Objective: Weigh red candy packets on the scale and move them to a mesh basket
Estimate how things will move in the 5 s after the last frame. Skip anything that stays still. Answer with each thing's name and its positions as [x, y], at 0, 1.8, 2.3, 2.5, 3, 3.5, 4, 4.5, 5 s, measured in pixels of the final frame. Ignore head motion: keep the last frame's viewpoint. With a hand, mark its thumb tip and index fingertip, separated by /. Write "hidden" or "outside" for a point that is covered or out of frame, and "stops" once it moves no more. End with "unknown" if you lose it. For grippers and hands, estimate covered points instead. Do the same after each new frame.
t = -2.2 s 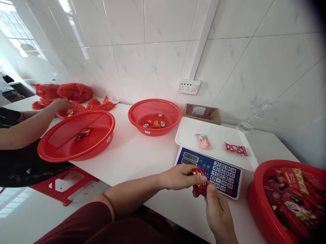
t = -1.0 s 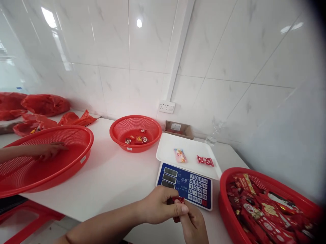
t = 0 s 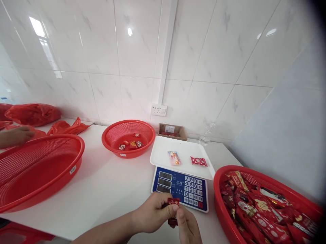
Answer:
small dark red candy packet: [173, 209] [168, 218] [167, 210] [168, 207] [158, 189] [151, 188] [152, 178] [153, 180] [158, 190]
red polka-dot candy packet: [199, 161] [199, 161] [199, 161] [199, 161] [199, 161] [188, 166] [175, 172] [170, 184] [176, 197]
left hand: [180, 205]/[174, 218] [182, 232]/[165, 229] [177, 227]/[166, 214] [176, 218]/[171, 216] [164, 188]/[163, 201] [156, 184]/[158, 194] [159, 179]/[162, 179] [165, 187]/[163, 178] [169, 198]/[169, 191]
right hand: [178, 206]/[165, 216] [171, 212]/[174, 230] unknown

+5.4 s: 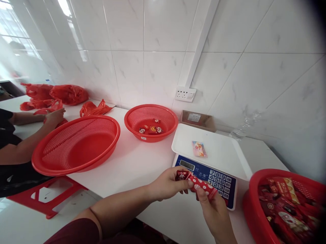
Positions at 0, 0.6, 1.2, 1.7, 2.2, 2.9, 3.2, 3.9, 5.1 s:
small dark red candy packet: [181, 175] [176, 173] [174, 172] [174, 171] [176, 179] [185, 181] [188, 178] hidden [191, 142]
red polka-dot candy packet: [202, 186] [196, 183] [194, 182] [196, 175] [223, 153] stops
left hand: [197, 183]/[192, 179] [189, 175]/[187, 178] [187, 174]/[186, 178] [185, 169]/[183, 172] [184, 168]/[188, 177] [192, 179]/[186, 183] [188, 173]/[181, 179] [189, 145]/[192, 143] [188, 184]/[191, 186]
right hand: [199, 186]/[193, 188] [202, 187]/[194, 188] [201, 185]/[195, 189] [205, 180]/[202, 187] [203, 175]/[196, 175] [182, 183]/[178, 191] [189, 194]/[182, 186] outside/[318, 225] [295, 200]/[293, 198]

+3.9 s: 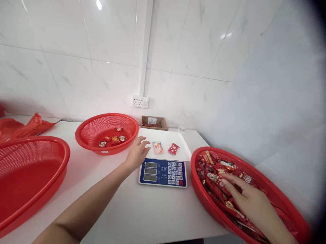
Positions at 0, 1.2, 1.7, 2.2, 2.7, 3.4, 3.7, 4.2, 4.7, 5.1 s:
small red and white candy packet: hidden [211, 164] [205, 156] [174, 145] [160, 138] stops
left hand: [149, 148]/[151, 145] [153, 184]/[156, 184] stops
right hand: [222, 180]/[220, 175] [212, 165]/[211, 164] [206, 157]/[204, 155] [175, 145]/[175, 140] [153, 151]/[155, 141] [193, 146]/[190, 144] [214, 171]/[211, 167] [213, 172]/[210, 165] [219, 178]/[217, 177] [219, 160]/[219, 163]

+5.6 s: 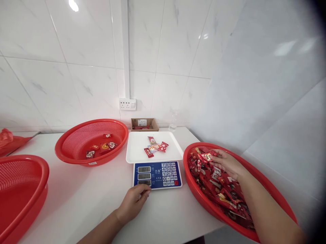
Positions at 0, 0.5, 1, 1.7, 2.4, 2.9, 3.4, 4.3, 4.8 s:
red candy packet with gold print: [205, 157] [210, 157] [177, 152] [169, 150] [163, 149] stops
left hand: [148, 191]/[151, 192] [148, 191]/[151, 192] [147, 193]/[151, 193] [147, 194]/[152, 193] [150, 197]/[154, 196] [149, 196]/[153, 195] [150, 197]/[154, 195] [150, 198]/[155, 198] [144, 202]/[148, 200]
right hand: [208, 156]/[210, 152] [209, 155]/[208, 152] [176, 149]/[175, 146] [145, 151]/[148, 143] [186, 153]/[186, 153] unknown

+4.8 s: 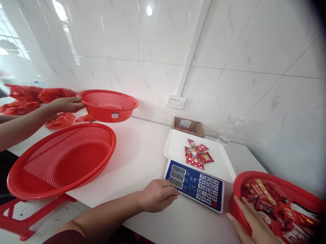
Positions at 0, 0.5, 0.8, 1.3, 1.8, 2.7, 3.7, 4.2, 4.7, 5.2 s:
pastel pink candy packet: [194, 151] [194, 151] [194, 151] [194, 151] [194, 151] [194, 151] [194, 151] [194, 151] [194, 151] [184, 144]
red candy packet with gold print: [207, 157] [207, 157] [207, 157] [207, 157] [207, 157] [207, 157] [207, 157] [207, 157] [207, 157] [194, 150]
large red polka-dot packet: [195, 161] [195, 161] [200, 163] [206, 162] outside hidden hidden hidden hidden hidden
maroon candy packet: hidden hidden hidden hidden hidden [205, 143] [185, 144] stops
left hand: [175, 196]/[179, 197] [155, 171]/[158, 169] [204, 174]/[205, 165] [212, 169]/[211, 166] [304, 222]/[295, 219] [203, 143]/[208, 140] [180, 154]/[180, 141] [151, 159]/[150, 149] [157, 168]/[161, 162] [152, 168]/[155, 157]
right hand: [232, 215]/[234, 198] [228, 215]/[228, 196] [229, 214]/[228, 197] [232, 216]/[228, 196] [235, 219]/[230, 198] [230, 215]/[225, 197] [228, 217]/[228, 199] unknown

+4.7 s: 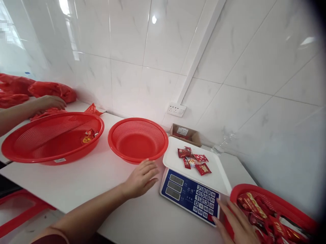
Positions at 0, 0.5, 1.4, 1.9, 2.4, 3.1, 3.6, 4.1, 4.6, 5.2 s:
small dark red candy packet: [186, 163] [186, 161] [165, 143] [131, 151] stops
red polka-dot candy packet: [200, 158] [200, 158] [200, 158] hidden hidden [151, 144] [142, 149] stops
pastel pink candy packet: [193, 161] [183, 154] [165, 139] [122, 147] stops
red candy packet with gold print: [203, 169] [191, 161] [169, 145] hidden hidden hidden hidden hidden hidden hidden
maroon candy packet: [183, 153] [183, 153] [183, 153] [183, 152] [180, 151] [149, 147] [139, 144] stops
left hand: [156, 178]/[160, 172] [151, 178]/[155, 165] [149, 175]/[154, 162] [148, 175]/[154, 162] [148, 174]/[154, 162] [148, 174]/[153, 163] [147, 167]/[151, 159] [151, 173]/[154, 165] [152, 175]/[155, 167] [153, 174]/[155, 168]
right hand: [211, 211]/[211, 196] [183, 162]/[189, 155] [168, 144]/[167, 137] [186, 145]/[191, 143] [177, 150]/[178, 150] [151, 140]/[152, 135] [214, 161]/[210, 156] [252, 237]/[244, 220] [247, 230]/[248, 227] [263, 215]/[262, 205]

